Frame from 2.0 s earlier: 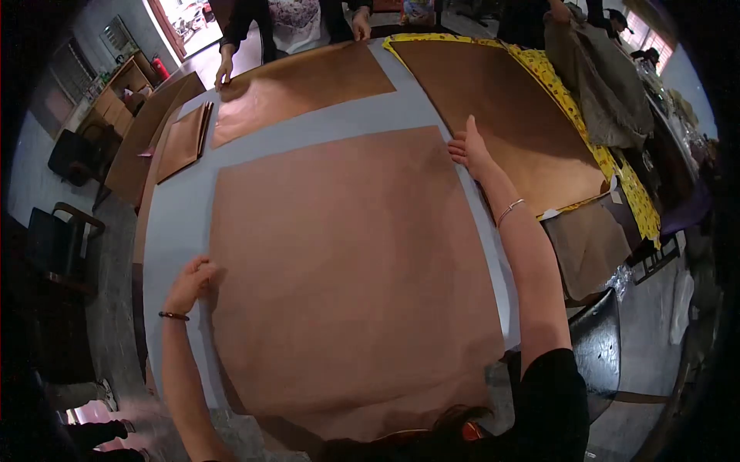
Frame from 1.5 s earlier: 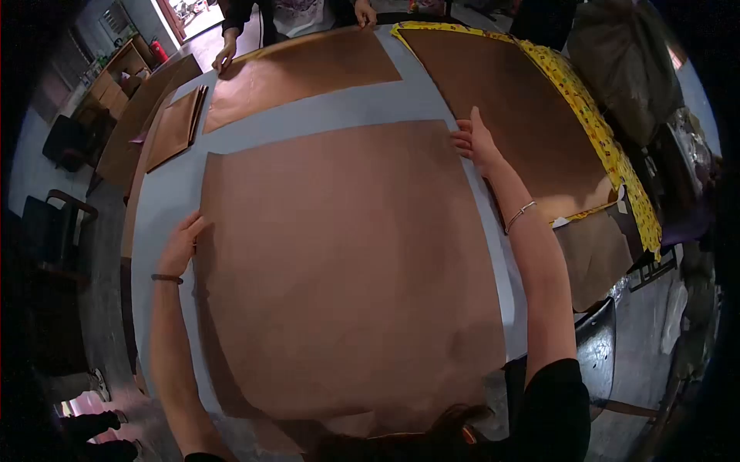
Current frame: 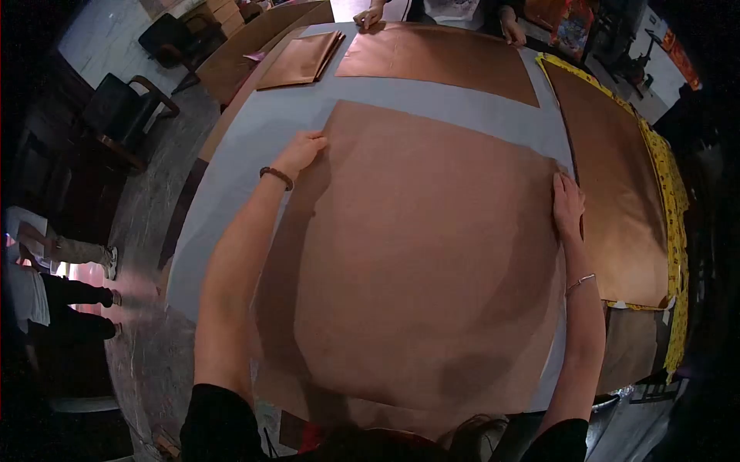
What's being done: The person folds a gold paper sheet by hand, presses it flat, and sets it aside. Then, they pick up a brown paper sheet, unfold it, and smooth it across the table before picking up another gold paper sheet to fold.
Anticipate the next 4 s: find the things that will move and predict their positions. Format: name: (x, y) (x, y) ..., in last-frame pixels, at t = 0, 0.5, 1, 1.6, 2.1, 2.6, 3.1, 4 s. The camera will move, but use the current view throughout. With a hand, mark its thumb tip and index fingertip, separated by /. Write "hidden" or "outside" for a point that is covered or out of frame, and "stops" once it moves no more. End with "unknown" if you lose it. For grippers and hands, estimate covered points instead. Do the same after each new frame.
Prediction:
large paper sheet, brown on one side and gold on the other: (419, 256) (416, 261) (416, 257) (414, 242) (412, 241) (410, 238) (421, 230) (429, 229)
left hand: (326, 140)/(329, 148) (333, 132)/(327, 140) (326, 134)/(322, 141) (319, 118)/(314, 124) (317, 113)/(313, 114) (310, 145)/(310, 149) (314, 136)/(310, 131) (344, 201)/(329, 170)
right hand: (557, 176)/(558, 173) (547, 181)/(556, 172) (518, 167)/(525, 150) (491, 245)/(501, 206) (499, 246)/(513, 211) (498, 246)/(513, 210) (504, 225)/(517, 191) (505, 220)/(517, 186)

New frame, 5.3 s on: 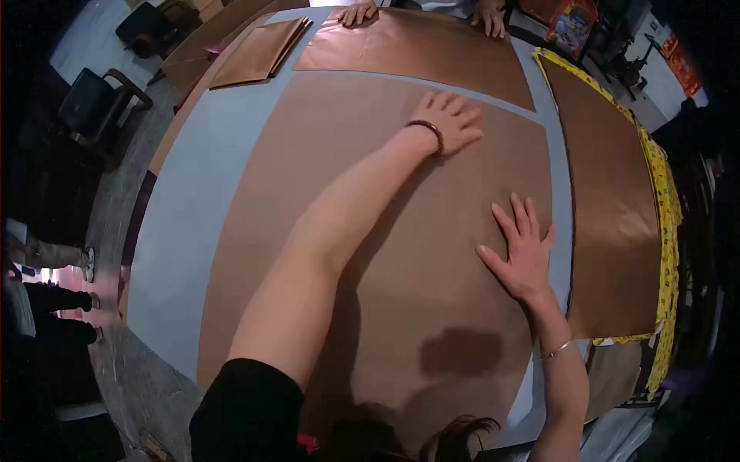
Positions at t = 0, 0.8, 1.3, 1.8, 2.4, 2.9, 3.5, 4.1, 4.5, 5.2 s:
large paper sheet, brown on one side and gold on the other: (387, 231) (387, 231) (387, 231) (387, 231) (387, 231) (387, 231) (387, 231) (387, 231) (391, 237) (388, 246)
left hand: (465, 147)/(470, 122) (374, 293)/(363, 244) (363, 296)/(354, 249) (360, 293)/(353, 250) (364, 290)/(354, 244) (367, 284)/(359, 238) (225, 370)/(204, 348) (192, 375)/(205, 371) (215, 392)/(219, 388) (208, 395)/(214, 390)
right hand: (480, 252)/(498, 209) (482, 249)/(500, 207) (440, 224)/(452, 198) (496, 206)/(514, 177) (462, 414)/(489, 385) (398, 416)/(418, 378) (405, 403)/(419, 371) unknown

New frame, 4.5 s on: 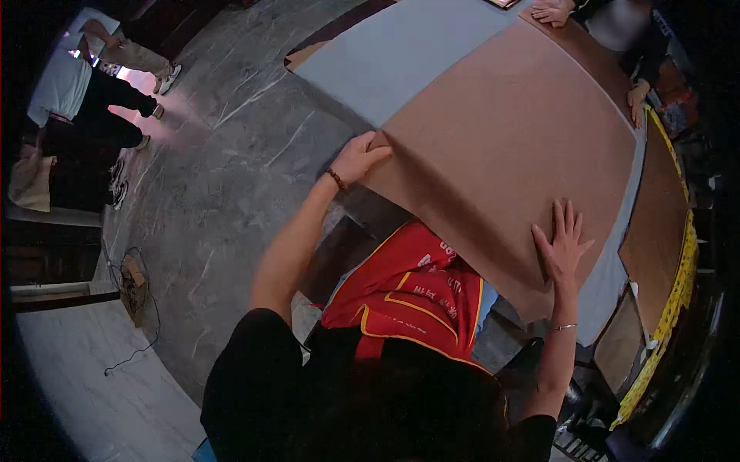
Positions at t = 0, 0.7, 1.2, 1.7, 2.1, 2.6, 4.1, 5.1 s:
large paper sheet, brown on one side and gold on the other: (511, 156) (506, 160) (506, 161) (508, 160) (503, 166) (503, 160) (507, 173) (508, 168)
left hand: (388, 146)/(382, 151) (382, 143)/(380, 147) (380, 141)/(375, 153) (386, 141)/(378, 153) (385, 145)/(391, 146) (382, 141)/(389, 140) (384, 153)/(402, 121) (374, 154)/(380, 153)

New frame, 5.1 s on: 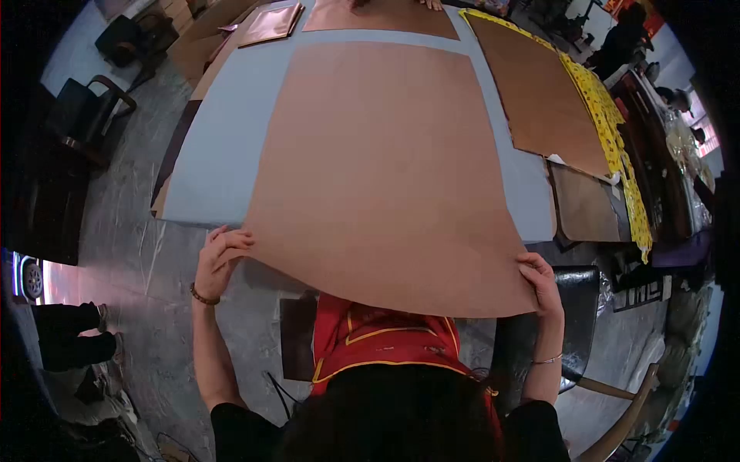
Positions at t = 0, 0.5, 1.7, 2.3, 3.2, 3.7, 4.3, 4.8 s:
large paper sheet, brown on one side and gold on the other: (379, 159) (383, 164) (360, 200) (387, 184) (395, 177) (390, 176) (376, 191) (377, 200)
left hand: (244, 254)/(246, 250) (237, 251)/(242, 249) (269, 261)/(268, 241) (270, 265)/(268, 240) (271, 269)/(262, 238) (253, 266)/(253, 244) (257, 276)/(274, 255) (249, 270)/(262, 265)
right hand: (524, 267)/(521, 248) (533, 286)/(526, 271) (495, 269)/(487, 259) (482, 268)/(477, 259) (484, 276)/(481, 264) (483, 280)/(477, 271) (493, 276)/(487, 268) (504, 283)/(510, 257)

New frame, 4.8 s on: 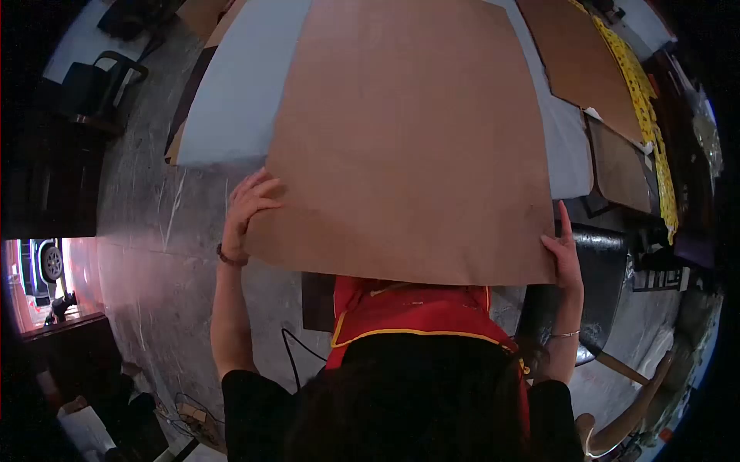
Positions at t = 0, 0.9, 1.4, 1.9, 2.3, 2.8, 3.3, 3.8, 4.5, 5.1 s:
large paper sheet, brown on one side and gold on the other: (410, 129) (451, 65) (436, 29) (427, 36) (428, 39) (427, 39) (424, 41) (430, 41) stops
left hand: (263, 209)/(278, 204) (246, 98)/(253, 93) (294, 20)/(298, 27) (316, 13)/(317, 19) (322, 15)/(322, 21) (320, 15)/(321, 20) (322, 13)/(310, 10) (310, 24)/(299, 12) stops
right hand: (544, 235)/(549, 208) (600, 145)/(598, 154) (547, 28)/(540, 33) (516, 20)/(516, 28) (512, 22)/(511, 30) (512, 22)/(509, 27) (512, 25)/(512, 31) (512, 25)/(512, 33) (514, 24)/(514, 29) (517, 27)/(527, 28)

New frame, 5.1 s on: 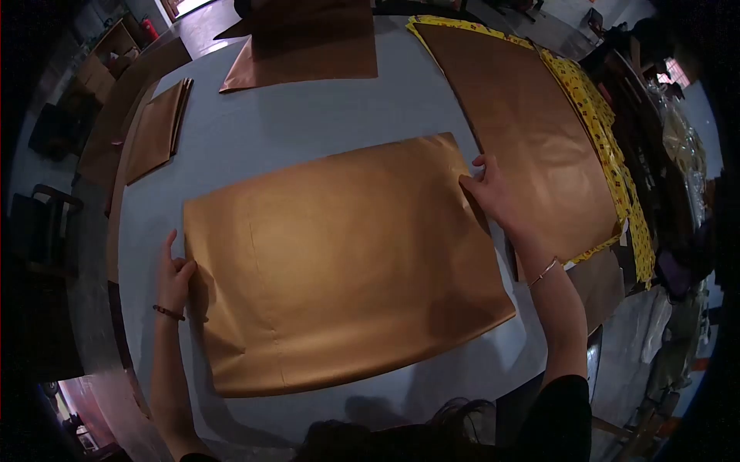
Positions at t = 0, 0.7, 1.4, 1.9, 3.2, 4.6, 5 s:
large paper sheet, brown on one side and gold on the other: (342, 266) (342, 268) (336, 264) (330, 268) (290, 279) (282, 321) (293, 308)
left hand: (188, 261)/(173, 230) (190, 264)/(174, 230) (187, 262)/(173, 231) (184, 262)/(170, 232) (185, 267)/(170, 235) (223, 389)/(196, 361) (279, 404)/(283, 388)
right hand: (463, 179)/(476, 165) (448, 198)/(456, 171) (451, 290)/(450, 248) (431, 321)/(428, 275) (429, 328)/(430, 278) unknown

